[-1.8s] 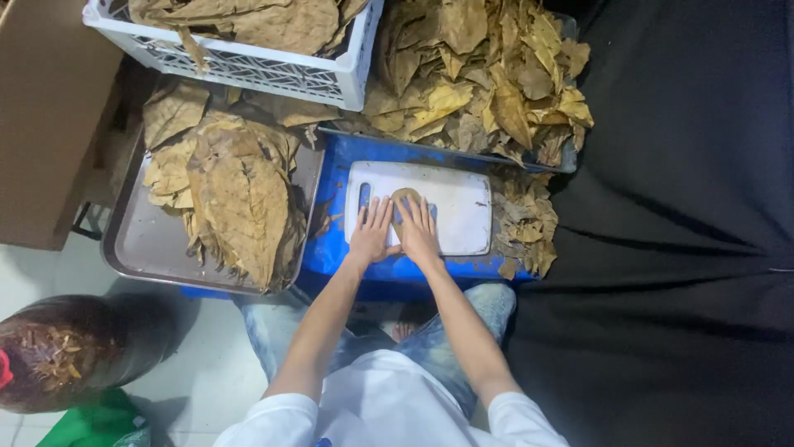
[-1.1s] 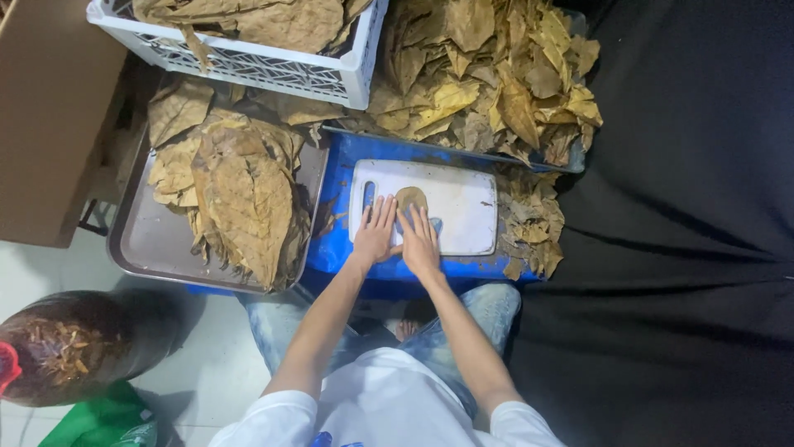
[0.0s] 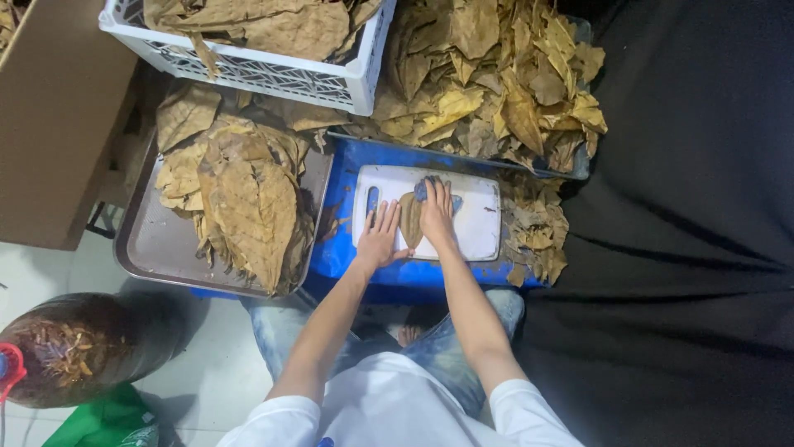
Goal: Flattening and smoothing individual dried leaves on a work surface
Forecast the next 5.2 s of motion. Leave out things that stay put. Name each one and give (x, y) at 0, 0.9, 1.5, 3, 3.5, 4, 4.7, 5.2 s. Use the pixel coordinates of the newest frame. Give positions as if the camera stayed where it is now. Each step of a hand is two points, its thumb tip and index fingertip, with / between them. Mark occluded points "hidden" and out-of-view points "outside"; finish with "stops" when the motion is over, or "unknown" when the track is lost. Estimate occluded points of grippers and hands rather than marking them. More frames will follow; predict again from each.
blue-grey cloth: (433, 195) (432, 195) (421, 213) (421, 214) (435, 245) (435, 205) (424, 210) (457, 235)
right hand: (425, 201)/(425, 179) (427, 199)/(430, 177) (405, 216)/(399, 191) (405, 220)/(403, 191) (411, 245)/(401, 222) (434, 202)/(432, 184) (405, 207)/(406, 179) (437, 238)/(445, 210)

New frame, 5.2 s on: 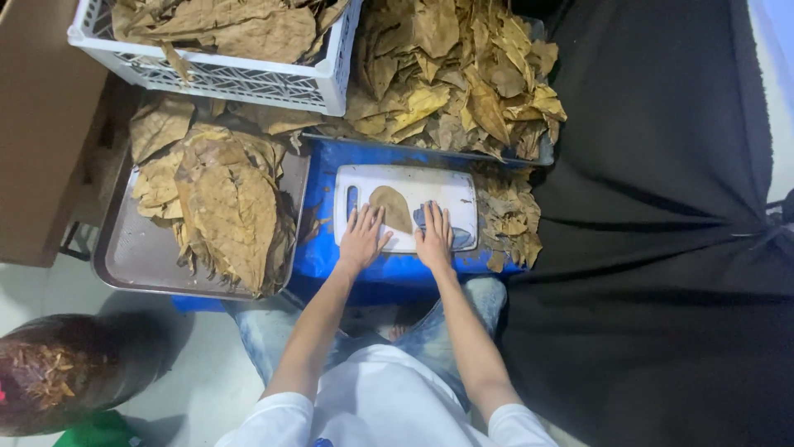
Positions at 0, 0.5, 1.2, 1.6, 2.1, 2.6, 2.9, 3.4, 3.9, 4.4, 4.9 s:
blue-grey cloth: (437, 227) (457, 211) (440, 227) (392, 214) (404, 210) (424, 205) (407, 202) (428, 203) (394, 210) (415, 191) (431, 193)
left hand: (392, 234)/(382, 209) (382, 240)/(382, 217) (378, 237)/(386, 219) (379, 232)/(379, 228) (381, 235)/(371, 204) (379, 235)/(378, 209) (380, 235)/(375, 209) (378, 236)/(368, 208) (379, 238)/(368, 209) (381, 236)/(371, 208) (377, 231)/(375, 204)
right hand: (418, 231)/(424, 203) (468, 205)/(477, 187) (432, 239)/(434, 216) (397, 227)/(387, 201) (404, 225)/(394, 205) (416, 223)/(415, 199) (402, 222)/(397, 196) (419, 221)/(419, 196) (393, 234)/(384, 206) (408, 212)/(403, 185) (424, 213)/(422, 189)

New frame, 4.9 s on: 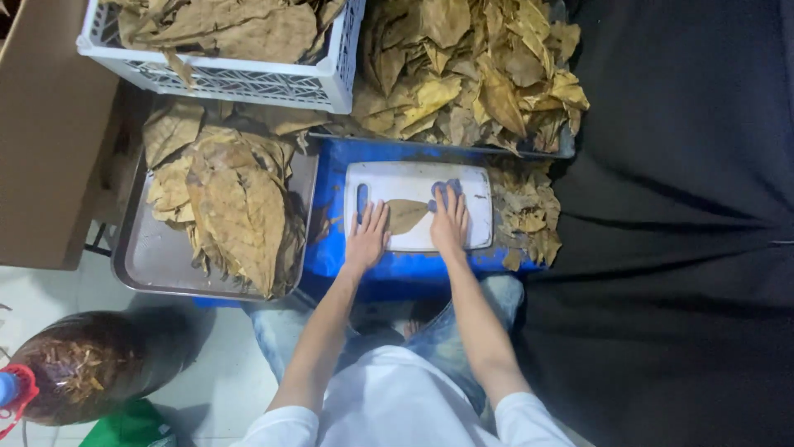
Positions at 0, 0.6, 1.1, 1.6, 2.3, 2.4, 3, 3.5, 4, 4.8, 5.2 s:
blue-grey cloth: (445, 194) (440, 199) (402, 209) (427, 195) (422, 197) (396, 212) (444, 198) (427, 208) (405, 211) (403, 211) (445, 197)
right hand: (438, 214)/(436, 189) (434, 224)/(430, 196) (402, 236)/(389, 209) (424, 213)/(419, 190) (422, 216)/(411, 194) (396, 242)/(386, 214) (431, 214)/(435, 192) (417, 226)/(412, 203) (396, 237)/(392, 212) (406, 237)/(392, 216) (443, 219)/(434, 195)

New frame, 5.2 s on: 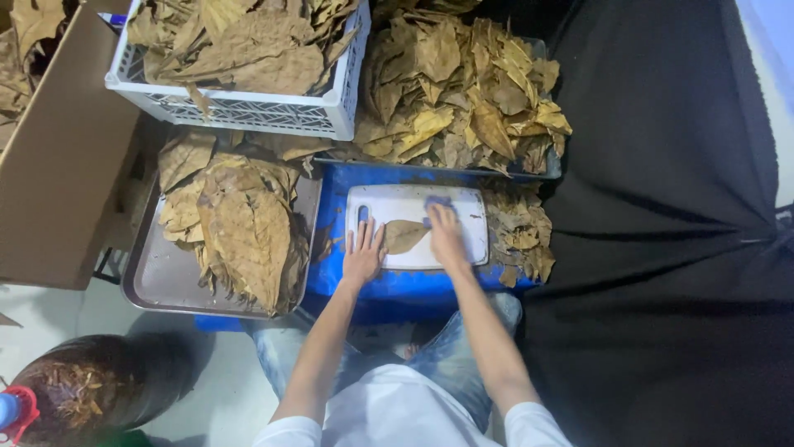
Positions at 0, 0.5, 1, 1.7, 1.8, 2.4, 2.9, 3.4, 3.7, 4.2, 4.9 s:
blue-grey cloth: (438, 209) (429, 218) (392, 224) (395, 229) (399, 226) (395, 220) (448, 215) (412, 221) (451, 215) (453, 231) (453, 231)
left hand: (386, 250)/(382, 225) (386, 249)/(384, 225) (385, 249)/(381, 228) (384, 254)/(381, 231) (384, 252)/(382, 230) (385, 253)/(380, 234) (385, 252)/(382, 228) (384, 253)/(376, 228) (384, 254)/(384, 230) (373, 262)/(383, 237) (395, 241)/(391, 240)
right hand: (437, 230)/(428, 207) (427, 246)/(420, 219) (396, 255)/(382, 229) (392, 259)/(382, 233) (400, 258)/(388, 232) (392, 248)/(382, 223) (442, 239)/(438, 216) (414, 250)/(401, 224) (447, 240)/(441, 215) (387, 265)/(390, 242) (414, 233)/(411, 225)

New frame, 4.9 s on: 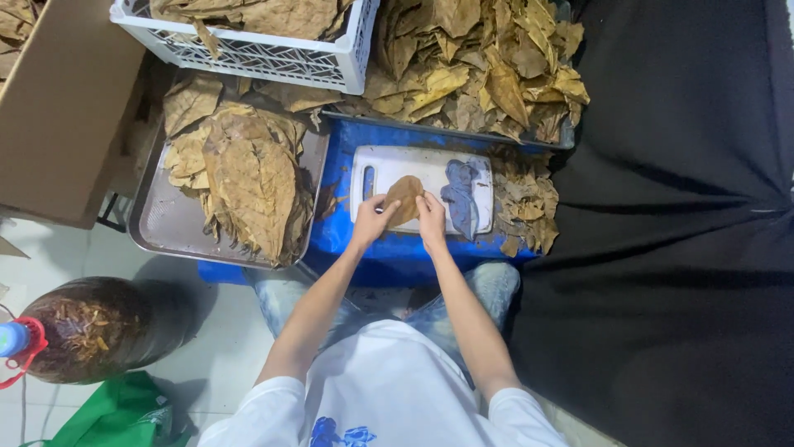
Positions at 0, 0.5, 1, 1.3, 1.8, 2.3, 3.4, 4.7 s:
small smooth tan leaf: (402, 201) (406, 204) (400, 212) (395, 217) (397, 212) (312, 187) (267, 196) (267, 196)
wrinkled golden-brown leaf: (506, 92) (506, 92) (506, 92) (506, 92) (506, 92) (506, 92) (506, 92) (412, 203)
left hand: (399, 203)/(395, 202) (395, 203)/(393, 205) (393, 199)/(391, 198) (393, 198)/(391, 197) (391, 200)/(386, 200) (302, 185)/(295, 180) (427, 152)/(437, 127) (408, 196)/(400, 196)
right hand: (419, 197)/(417, 189) (422, 198)/(421, 204) (416, 202)/(415, 204) (408, 204)/(409, 206) (412, 201)/(412, 204) (328, 188)/(322, 172) (473, 151)/(479, 133) (424, 197)/(428, 201)

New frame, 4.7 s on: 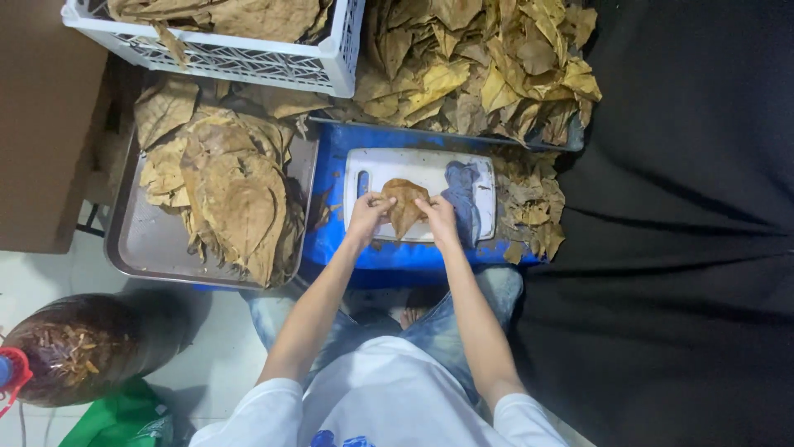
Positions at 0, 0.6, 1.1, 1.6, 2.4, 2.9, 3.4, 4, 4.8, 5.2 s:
blue-grey cloth: (460, 199) (460, 199) (460, 199) (460, 199) (469, 191) (471, 195) (454, 214) (433, 209) (422, 186) (412, 201)
left hand: (398, 198)/(390, 198) (395, 206)/(397, 180) (406, 220)/(406, 205) (406, 222)/(407, 199) (407, 222)/(401, 190) stops
right hand: (415, 197)/(421, 200) (419, 200)/(424, 180) (421, 201)/(423, 183) (406, 192)/(409, 172) (445, 201)/(464, 174) (468, 181)/(480, 178) (430, 223)/(442, 203) (428, 218)/(426, 190) (417, 191)/(424, 168) (415, 222)/(404, 196)

